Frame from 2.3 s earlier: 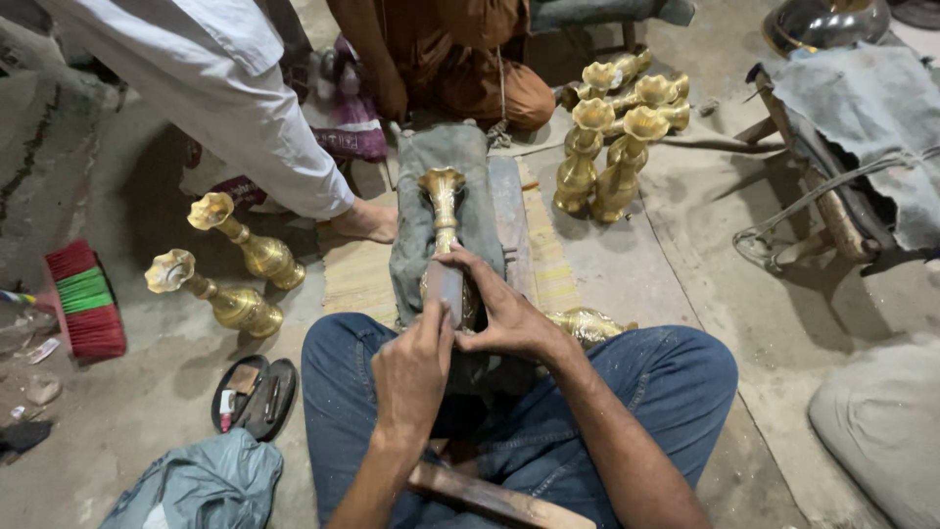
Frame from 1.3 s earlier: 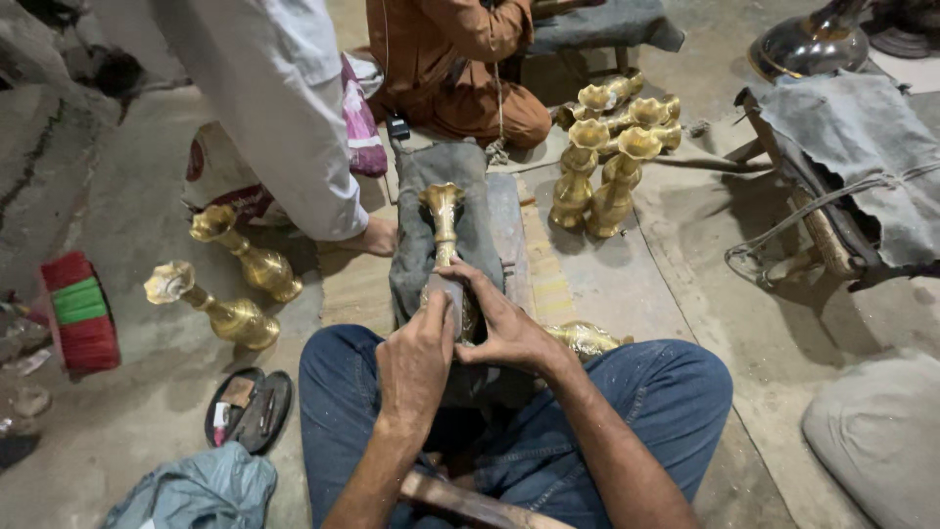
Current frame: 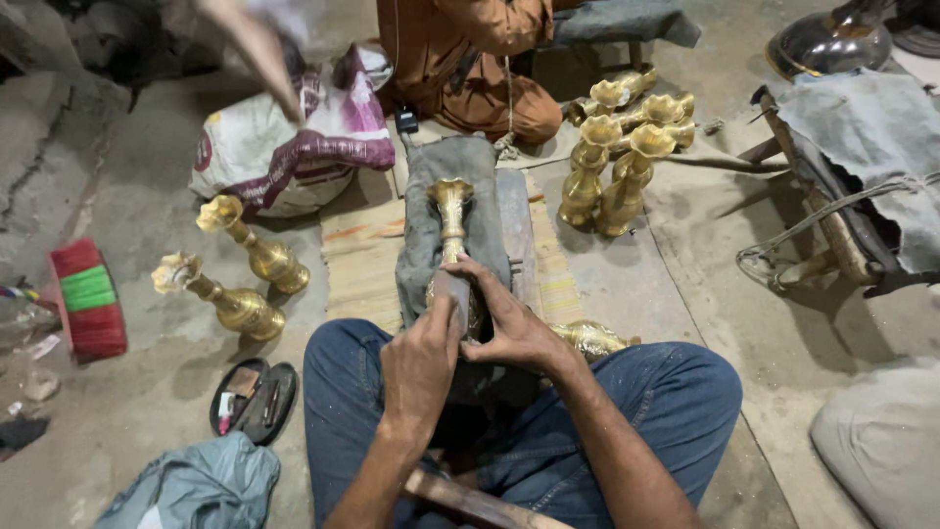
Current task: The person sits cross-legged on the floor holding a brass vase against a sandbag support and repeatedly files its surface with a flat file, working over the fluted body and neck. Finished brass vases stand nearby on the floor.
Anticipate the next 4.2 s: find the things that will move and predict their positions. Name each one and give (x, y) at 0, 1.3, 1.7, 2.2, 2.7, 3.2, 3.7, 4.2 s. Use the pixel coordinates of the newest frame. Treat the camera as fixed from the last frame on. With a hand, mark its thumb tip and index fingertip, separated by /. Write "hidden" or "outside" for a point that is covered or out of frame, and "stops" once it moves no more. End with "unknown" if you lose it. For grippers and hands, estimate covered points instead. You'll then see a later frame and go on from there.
left hand: (457, 318)/(447, 310) (455, 316)/(446, 302) (456, 317)/(446, 306) (456, 317)/(447, 309) (452, 331)/(445, 316) (447, 335)/(439, 316) (450, 332)/(443, 314) (453, 319)/(444, 308)

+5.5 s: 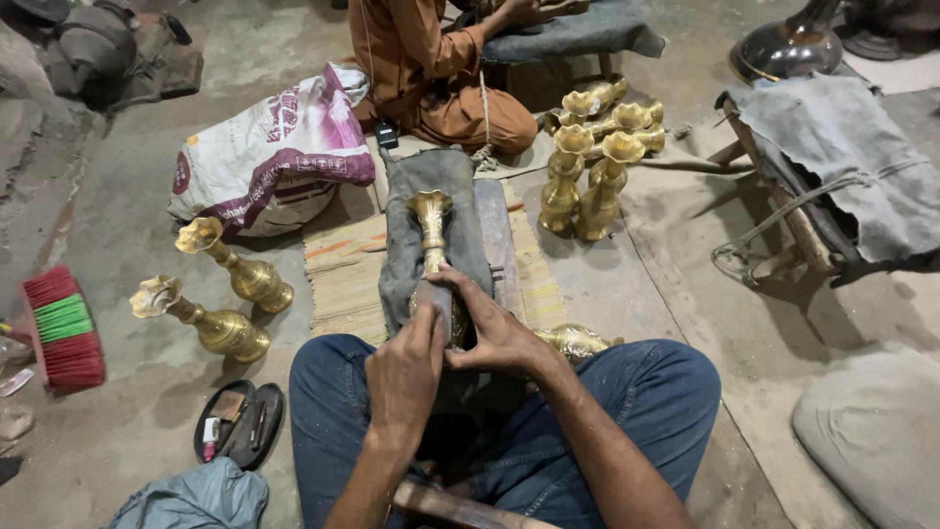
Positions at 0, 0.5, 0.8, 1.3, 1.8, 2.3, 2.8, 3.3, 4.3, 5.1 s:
left hand: (439, 327)/(429, 319) (438, 323)/(428, 309) (435, 345)/(425, 322) (437, 334)/(426, 323) (434, 329)/(424, 313) (437, 325)/(429, 310) (432, 346)/(423, 334) (432, 343)/(422, 329) (438, 326)/(426, 310) (446, 327)/(432, 329)

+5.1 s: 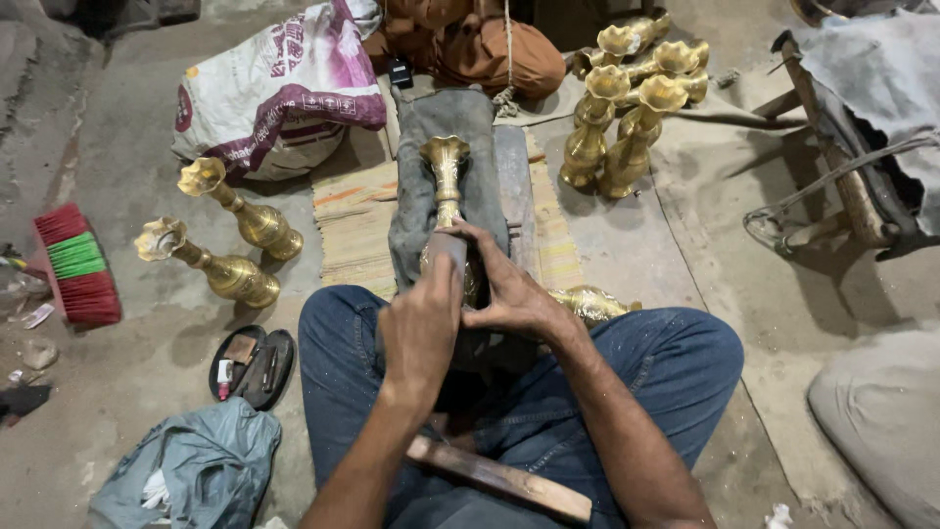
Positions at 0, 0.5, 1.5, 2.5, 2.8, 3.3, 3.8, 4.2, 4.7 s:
left hand: (457, 284)/(442, 285) (452, 279)/(440, 274) (450, 296)/(438, 273) (450, 293)/(441, 286) (447, 302)/(437, 286) (447, 301)/(438, 290) (449, 291)/(441, 280) (449, 298)/(439, 283) (452, 284)/(441, 276)

